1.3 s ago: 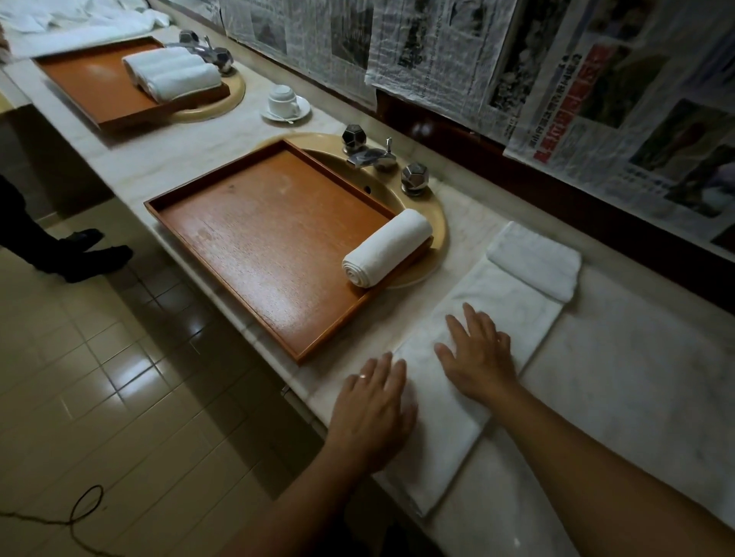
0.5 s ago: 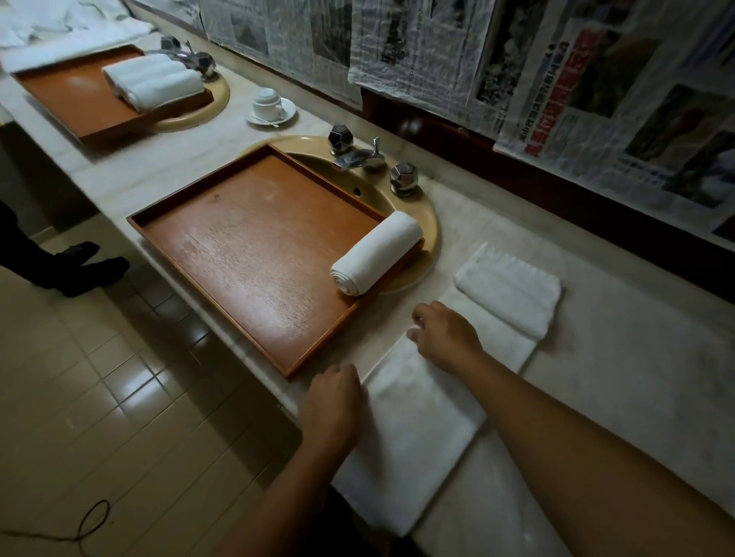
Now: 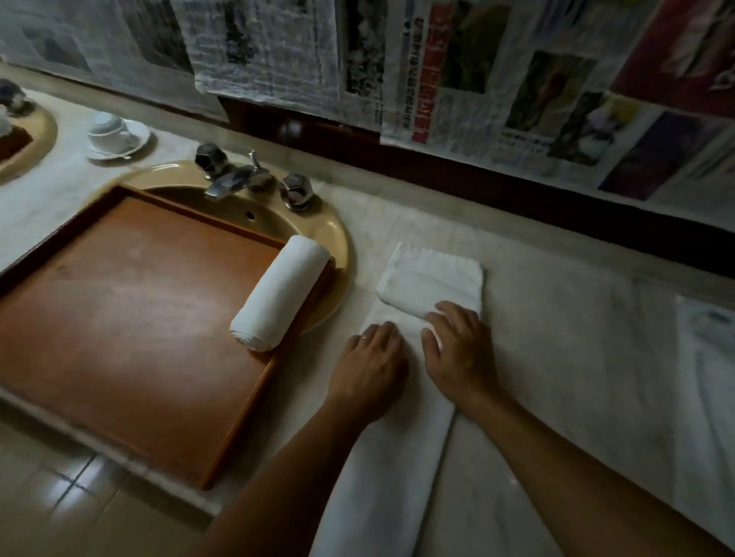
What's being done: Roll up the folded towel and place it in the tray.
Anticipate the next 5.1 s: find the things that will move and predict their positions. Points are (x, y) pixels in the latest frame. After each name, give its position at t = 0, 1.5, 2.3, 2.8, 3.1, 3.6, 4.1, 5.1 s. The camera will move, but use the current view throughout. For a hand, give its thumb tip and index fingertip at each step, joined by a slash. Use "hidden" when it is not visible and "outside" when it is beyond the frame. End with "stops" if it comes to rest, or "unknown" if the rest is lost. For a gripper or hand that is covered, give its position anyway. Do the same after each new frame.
white hand towel: (408, 396) (404, 373) (415, 349) (411, 364) (413, 376) (401, 425) (399, 423) (405, 429)
left hand: (407, 358)/(402, 328) (407, 331)/(408, 291) (391, 383)/(387, 332) (362, 466)/(367, 402) outside/(334, 496) outside (326, 536)/(339, 524) outside
right hand: (427, 328)/(431, 319) (438, 340)/(463, 320) (424, 390)/(456, 367) (410, 466)/(439, 428) outside/(413, 529) outside outside outside

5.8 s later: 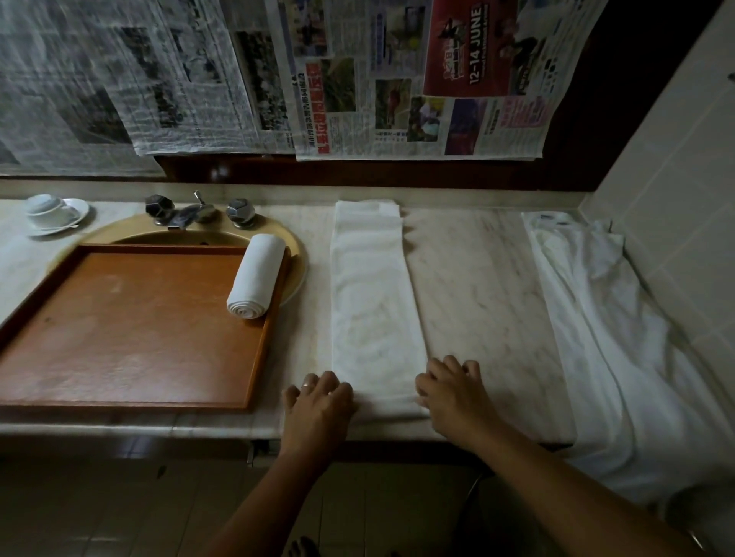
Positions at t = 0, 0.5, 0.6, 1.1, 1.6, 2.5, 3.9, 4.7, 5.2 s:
left hand: (356, 414)/(350, 408) (351, 449)/(357, 426) (356, 434)/(358, 416) (350, 415)/(352, 405) (356, 437)/(360, 412) (353, 435)/(353, 411) (363, 427)/(362, 407) (366, 407)/(363, 400) (364, 381)/(361, 387)
right hand: (429, 408)/(424, 400) (426, 441)/(430, 430) (427, 420)/(424, 416) (439, 409)/(429, 407) (428, 430)/(419, 411) (443, 426)/(431, 407) (438, 418)/(438, 401) (441, 397)/(438, 394) (434, 380)/(434, 379)

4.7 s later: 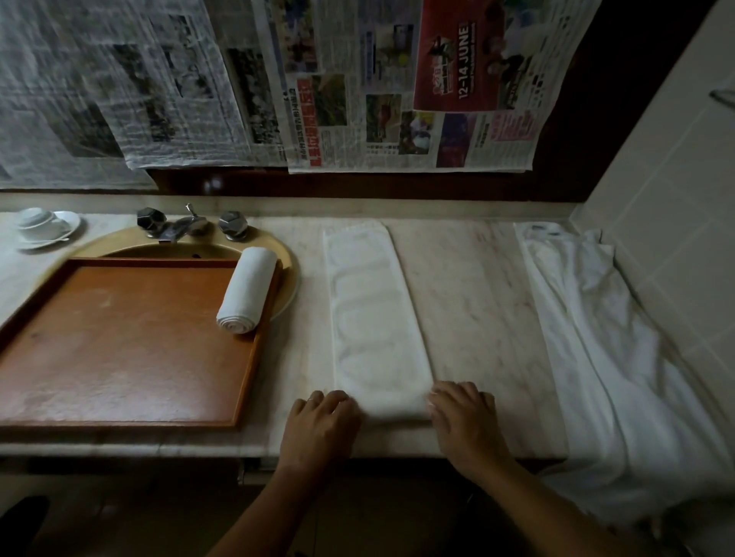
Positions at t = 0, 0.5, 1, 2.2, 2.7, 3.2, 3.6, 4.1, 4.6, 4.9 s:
white hand towel: (374, 327) (374, 332) (374, 335) (373, 338) (372, 336) (372, 346) (370, 346) (373, 354) (373, 354) (373, 364)
left hand: (356, 424)/(354, 417) (354, 398)/(352, 403) (352, 426)/(347, 410) (352, 399)/(345, 390) (357, 405)/(352, 402) (351, 394)/(347, 393) (355, 416)/(351, 412) (351, 402)/(344, 399) (354, 411)/(351, 413) (355, 429)/(347, 405)
right hand: (432, 413)/(430, 410) (425, 396)/(426, 394) (425, 422)/(425, 399) (423, 393)/(423, 384) (426, 403)/(423, 391) (424, 386)/(424, 381) (432, 406)/(425, 389) (423, 395)/(430, 393) (430, 400)/(424, 390) (425, 412)/(424, 399)

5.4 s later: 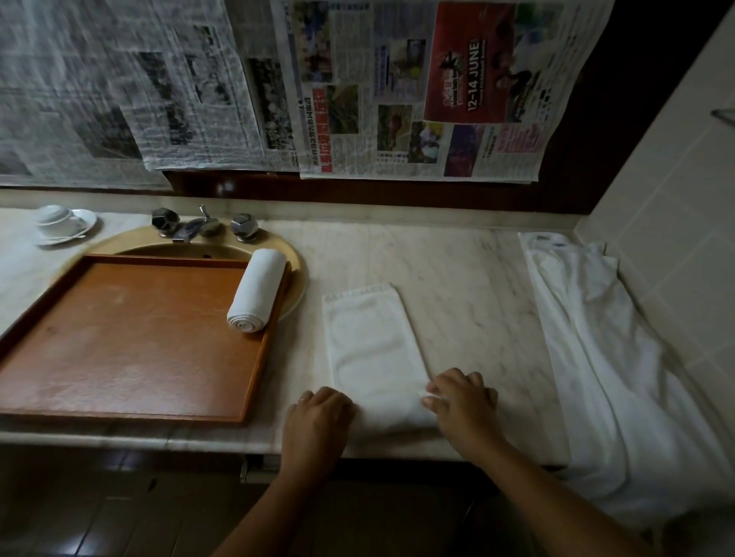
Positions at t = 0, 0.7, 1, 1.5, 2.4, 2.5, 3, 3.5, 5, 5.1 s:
white hand towel: (374, 368) (379, 369) (377, 370) (376, 380) (379, 390) (379, 390) (377, 386) (380, 387) stops
left hand: (352, 410)/(351, 413) (356, 400)/(348, 397) (358, 403)/(353, 397) (351, 423)/(349, 409) (354, 434)/(347, 410) (350, 421)/(346, 403) (354, 423)/(348, 406) (352, 400)/(345, 392) (349, 409)/(350, 388) (355, 429)/(348, 393)
right hand: (427, 392)/(430, 393) (420, 398)/(427, 388) (423, 393)/(427, 399) (424, 413)/(422, 392) (425, 418)/(424, 401) (424, 408)/(422, 395) (429, 413)/(421, 398) (425, 392)/(422, 382) (425, 407)/(419, 380) (422, 423)/(421, 383)

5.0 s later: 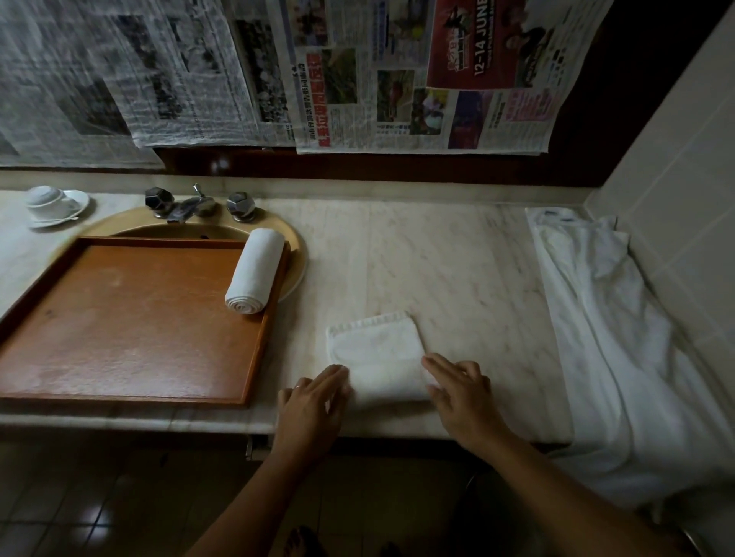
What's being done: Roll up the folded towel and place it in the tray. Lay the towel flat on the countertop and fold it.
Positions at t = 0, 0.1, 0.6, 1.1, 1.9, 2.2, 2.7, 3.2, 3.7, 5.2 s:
white hand towel: (382, 368) (384, 373) (383, 370) (384, 377) (383, 383) (381, 382) (382, 381) (360, 324) (219, 269) (226, 275)
left hand: (351, 390)/(352, 369) (358, 411)/(350, 374) (351, 373)/(340, 360) (359, 407)/(348, 370) (355, 413)/(342, 376) (346, 377)/(337, 374) (349, 373)/(328, 393) (319, 321)/(311, 333) (176, 283)/(186, 300) (243, 203)/(240, 213)
right hand: (428, 387)/(422, 360) (425, 403)/(424, 363) (419, 361)/(421, 351) (422, 390)/(422, 361) (418, 403)/(415, 366) (414, 365)/(416, 357) (411, 357)/(426, 364) (388, 298)/(392, 306) (211, 210)/(233, 218) (277, 198)/(295, 208)

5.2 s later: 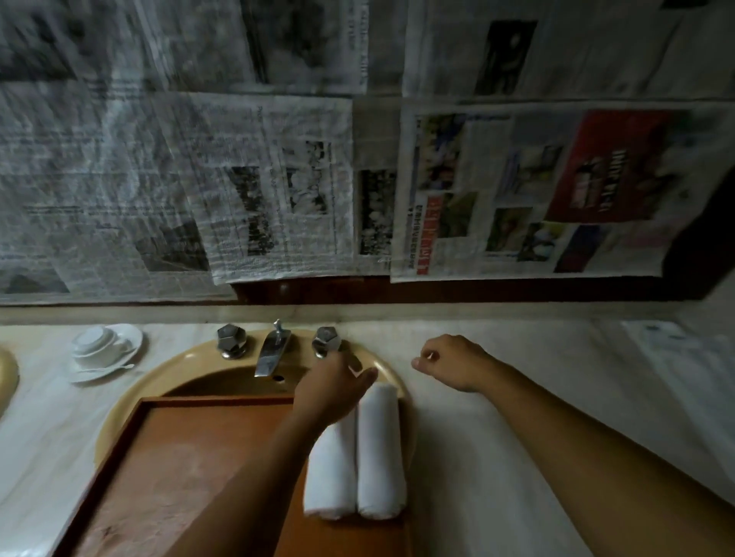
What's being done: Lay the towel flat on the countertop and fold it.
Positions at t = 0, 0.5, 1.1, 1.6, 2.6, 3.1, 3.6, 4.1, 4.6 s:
white hand towel: (695, 385) (695, 385) outside outside outside hidden outside outside (682, 498)
left hand: (376, 368)/(363, 375) (632, 393)/(605, 383) (689, 376)/(662, 375) (730, 367)/(699, 363) outside outside outside (571, 426)/(558, 433) (540, 396)/(510, 370)
right hand: (413, 359)/(424, 363) (690, 391)/(702, 401) outside outside outside outside outside outside (613, 400)/(609, 376)

